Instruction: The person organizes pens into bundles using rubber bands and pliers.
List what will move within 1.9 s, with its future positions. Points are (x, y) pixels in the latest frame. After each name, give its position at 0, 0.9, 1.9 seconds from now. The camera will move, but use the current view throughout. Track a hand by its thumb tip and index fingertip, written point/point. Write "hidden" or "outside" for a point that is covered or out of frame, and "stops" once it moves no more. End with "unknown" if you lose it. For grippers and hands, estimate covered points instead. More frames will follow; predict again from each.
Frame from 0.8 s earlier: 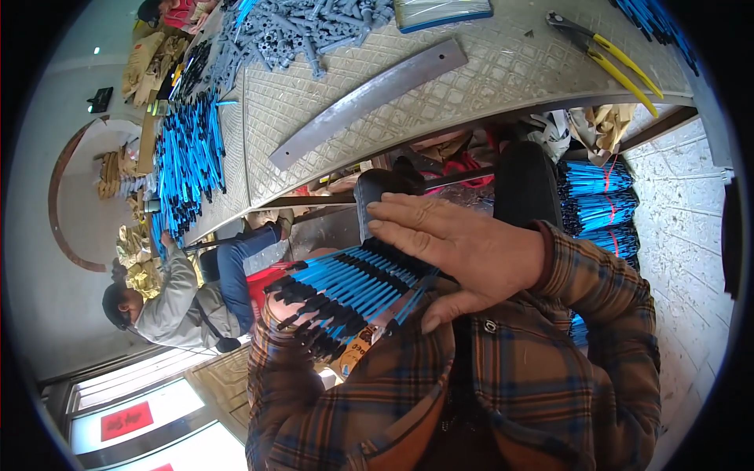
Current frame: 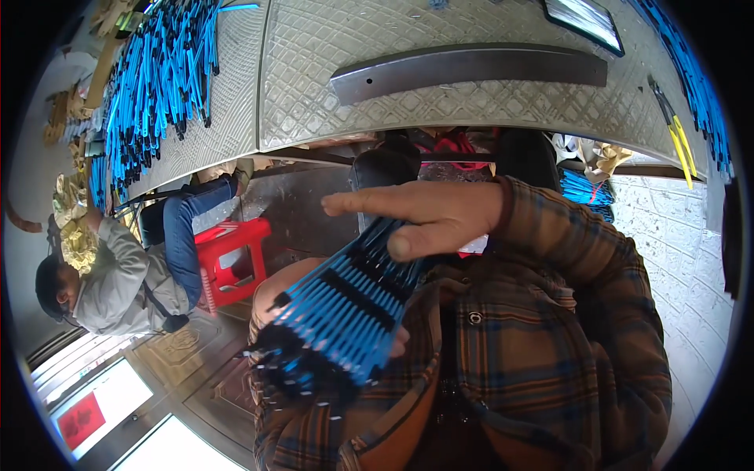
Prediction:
bunch of blue and black pens: (339, 316) (354, 306) (469, 109)
left hand: (360, 278)/(381, 310) (408, 259)/(461, 316) (489, 206)/(518, 156)
right hand: (410, 275)/(338, 200) (517, 302)/(453, 262) (529, 9)/(490, 3)

